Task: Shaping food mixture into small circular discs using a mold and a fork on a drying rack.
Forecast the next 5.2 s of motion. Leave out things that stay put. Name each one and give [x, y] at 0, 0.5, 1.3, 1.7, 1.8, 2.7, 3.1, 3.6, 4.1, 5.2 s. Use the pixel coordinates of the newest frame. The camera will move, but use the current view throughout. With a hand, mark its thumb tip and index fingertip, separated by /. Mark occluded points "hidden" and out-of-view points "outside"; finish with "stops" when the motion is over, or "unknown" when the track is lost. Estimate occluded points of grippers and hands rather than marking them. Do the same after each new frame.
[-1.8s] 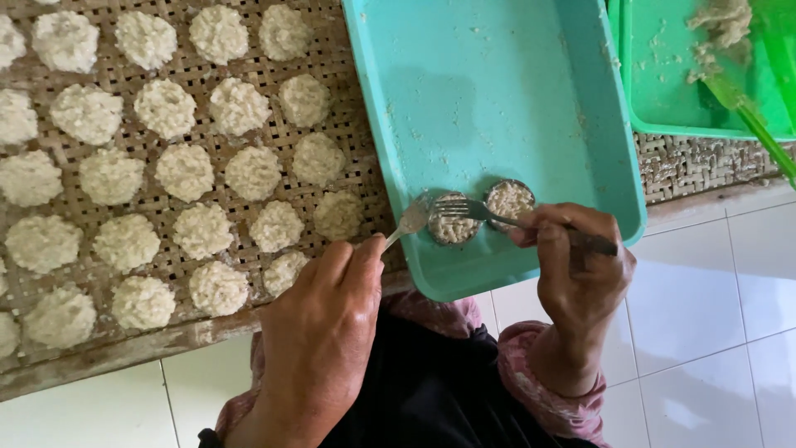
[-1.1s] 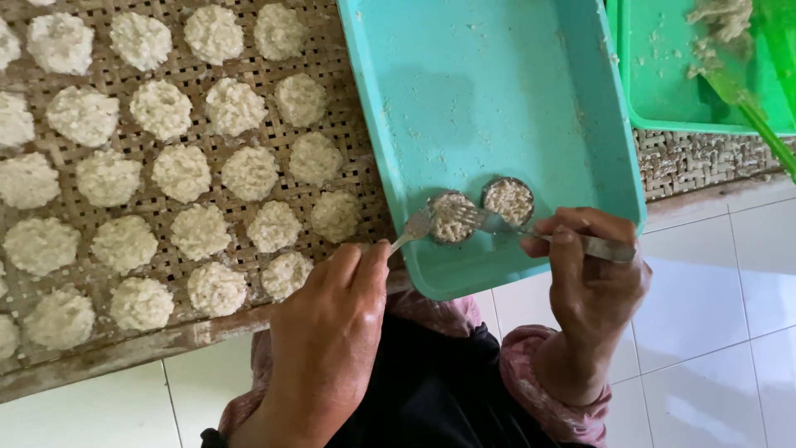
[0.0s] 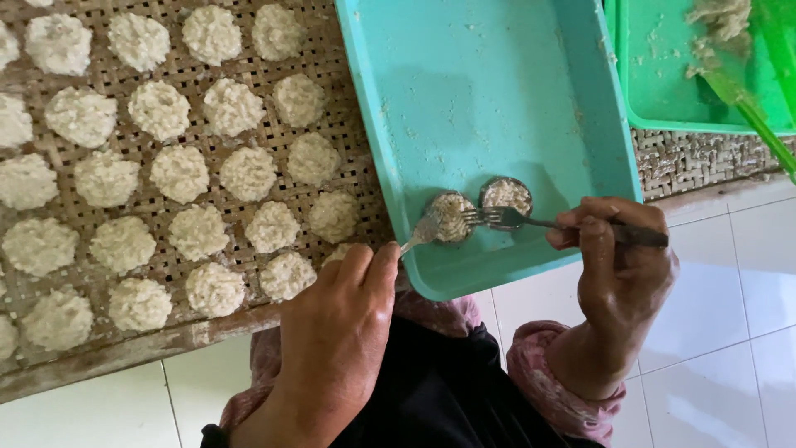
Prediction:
metal fork: [403, 249] [417, 243] [417, 260] [409, 260] [405, 259] [401, 259] [390, 251] [394, 249] [399, 250] [426, 260]
metal fork: [557, 225] [536, 216] [555, 238] [556, 238] [560, 237] [562, 234] [546, 238] [562, 226] [555, 218] [568, 252]
left hand: [366, 289]/[388, 245] [387, 275]/[404, 240] [386, 291]/[399, 259] [375, 291]/[392, 257] [374, 296]/[387, 259] [368, 292]/[384, 255] [362, 282]/[374, 247] [365, 285]/[379, 247] [364, 290]/[384, 248] [394, 296]/[412, 259]
right hand: [594, 219]/[600, 203] [558, 215]/[565, 198] [583, 234]/[593, 223] [588, 233]/[597, 220] [593, 233]/[599, 219] [595, 233]/[599, 217] [571, 235]/[575, 218] [596, 220]/[604, 204] [584, 207]/[593, 197] [594, 251]/[605, 242]

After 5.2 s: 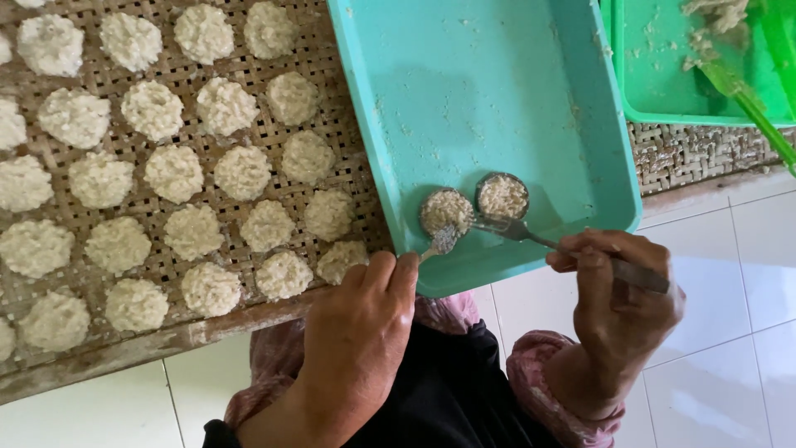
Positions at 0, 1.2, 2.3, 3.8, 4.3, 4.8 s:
metal fork: [422, 258] [400, 251] [418, 250] [435, 235] [413, 215] [315, 188]
metal fork: [563, 249] [564, 223] [606, 230] [621, 232] [377, 246] [296, 246]
left hand: [391, 295]/[408, 258] [367, 292]/[385, 251] [388, 281]/[406, 246] [418, 271]/[428, 239] [385, 265]/[421, 242] [296, 257]/[333, 241]
right hand: [590, 247]/[600, 239] [594, 219]/[606, 205] [645, 225]/[652, 213] [661, 308]/[684, 292] [426, 336]/[416, 318] [467, 236]/[434, 167]

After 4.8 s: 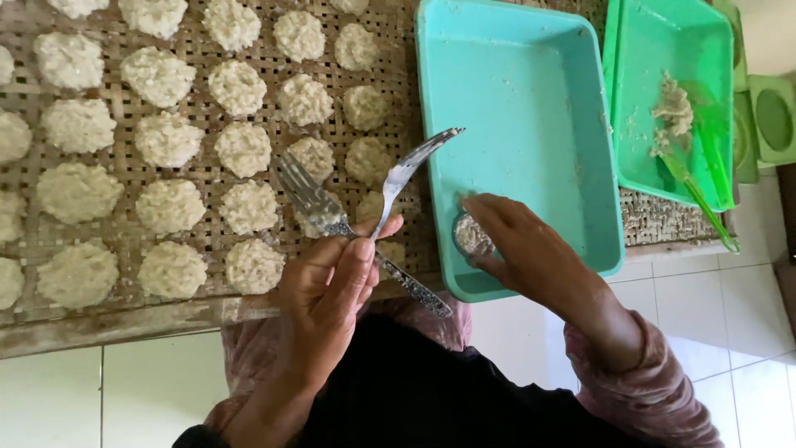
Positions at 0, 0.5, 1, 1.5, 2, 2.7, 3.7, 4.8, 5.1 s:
metal fork: [391, 193] [400, 199] [408, 202] [409, 203] [414, 203] [420, 205] [414, 200] [423, 199] [429, 201]
metal fork: [361, 244] [366, 248] [371, 246] [372, 247] [375, 246] [379, 248] [374, 243] [385, 240] [390, 242]
metal ring mold: [474, 234] [473, 235] [473, 235] [474, 233] [474, 233] [476, 229] [494, 171] [469, 180] [469, 180]
left hand: [364, 253]/[393, 245] [371, 256]/[393, 269] [379, 255]/[406, 235] [381, 255]/[407, 235] [385, 255]/[411, 235] [391, 256]/[415, 243] [387, 258]/[411, 247] [397, 254]/[401, 280] [403, 257]/[407, 282]
right hand: [480, 265]/[464, 199] [477, 261]/[463, 208] [473, 263]/[465, 207] [479, 255]/[465, 206] [477, 259]/[467, 202] [495, 222]/[484, 208] [507, 154]/[507, 144] [541, 215]/[532, 173] [533, 253]/[521, 192]

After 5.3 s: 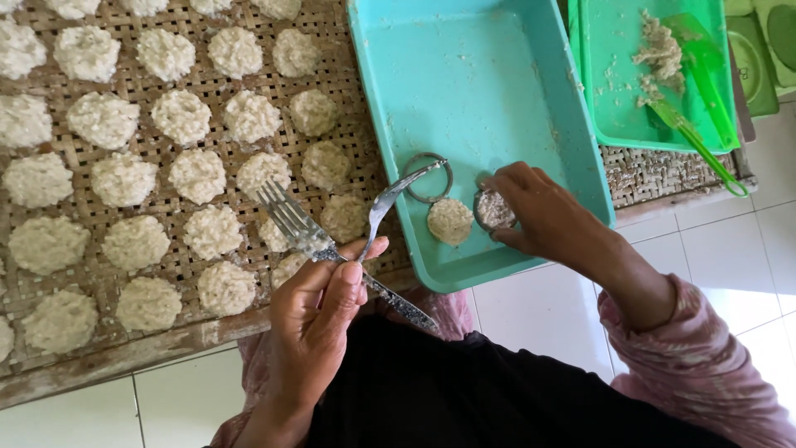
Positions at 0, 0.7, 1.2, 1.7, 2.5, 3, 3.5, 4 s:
metal fork: [376, 215] [376, 216] [375, 215] [377, 219] [368, 218] [372, 216] [387, 206] [397, 207]
metal fork: [343, 261] [344, 262] [342, 264] [344, 263] [335, 264] [341, 259] [357, 249] [368, 249]
metal ring mold: [496, 209] [496, 209] [496, 211] [530, 190] [476, 167] [465, 171] stops
lime green plastic spatula: [693, 141] [693, 141] [693, 141] [693, 141] [693, 141] [693, 141] [699, 138] [742, 100]
left hand: [357, 276]/[372, 296] [355, 278]/[377, 284] [354, 277]/[362, 308] [355, 277]/[371, 298] [346, 278]/[365, 292] [355, 273]/[379, 267] [371, 265]/[387, 246] [380, 261]/[394, 272]
right hand: [500, 235]/[484, 182] [498, 244]/[479, 182] [495, 237]/[482, 188] [525, 215]/[517, 177] [474, 196]/[464, 135] [667, 121]/[683, 91] [688, 147]/[698, 156] [731, 123]/[738, 118]

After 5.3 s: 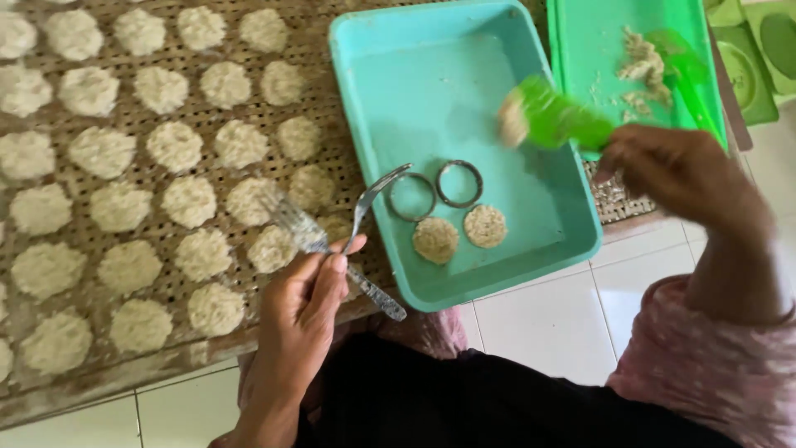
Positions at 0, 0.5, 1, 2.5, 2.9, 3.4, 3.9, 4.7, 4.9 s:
metal fork: [361, 210] [368, 220] [372, 225] [352, 225] [352, 223] [368, 224] [390, 218] stops
metal fork: [333, 255] [343, 252] [348, 256] [322, 265] [322, 264] [329, 268] [353, 255] stops
lime green plastic spatula: [587, 127] [434, 224] [459, 214] [449, 217] [462, 211] [493, 209] [729, 159] [707, 137] [709, 114]
lump of food mixture: [512, 119] [419, 202] [417, 200] [401, 204] [411, 197] stops
left hand: [341, 263]/[363, 250] [349, 268]/[347, 265] [355, 273]/[351, 274] [332, 279]/[334, 268] [331, 279]/[327, 290] [341, 284]/[347, 266] [365, 273]/[368, 256] stops
right hand: [617, 157]/[605, 173] [508, 210]/[501, 197] [507, 211]/[496, 196] [485, 224]/[475, 214] [495, 212]/[508, 218] [502, 221]/[495, 205] [711, 190]/[721, 165] [712, 160]/[712, 156] [711, 146]/[708, 130]

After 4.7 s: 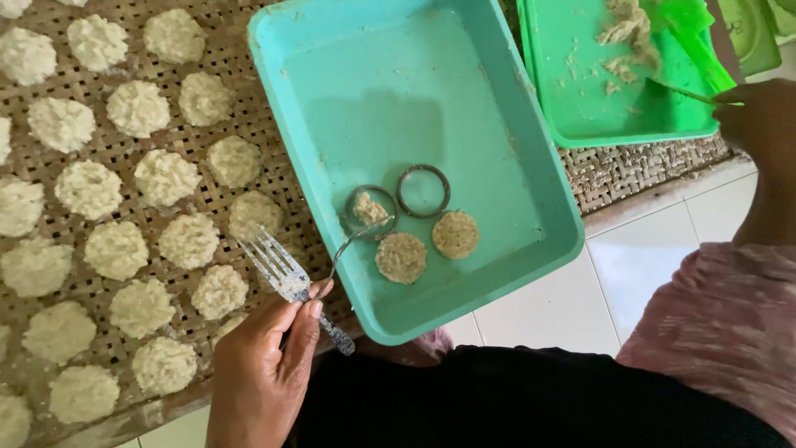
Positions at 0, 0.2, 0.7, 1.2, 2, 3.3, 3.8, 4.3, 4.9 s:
metal fork: [342, 248] [342, 246] [344, 250] [346, 254] [334, 260] [383, 208] [389, 204] [389, 202] [380, 205]
metal fork: [302, 296] [301, 296] [305, 297] [307, 300] [298, 304] [380, 204] [391, 200] [394, 197] [371, 199]
lime green plastic spatula: [704, 98] [701, 77] [707, 94] [657, 91] [649, 89] [490, 195] [494, 195] [501, 188] [500, 190]
lump of food mixture: hidden hidden hidden hidden [602, 54] [427, 205] stops
left hand: [315, 314]/[324, 294] [315, 316]/[323, 289] [317, 314]/[327, 289] [319, 318]/[329, 295] [312, 322]/[318, 302] [374, 245]/[363, 258] [368, 246]/[370, 260] [369, 248]/[370, 258] [371, 236]/[354, 261]
right hand: [719, 113]/[719, 108] [716, 99]/[710, 82] [723, 111]/[717, 81] [668, 102]/[672, 87] [659, 101]/[666, 84] [532, 193]/[514, 186] [533, 195]/[515, 185] [534, 184]/[529, 182] [530, 187]/[525, 184]

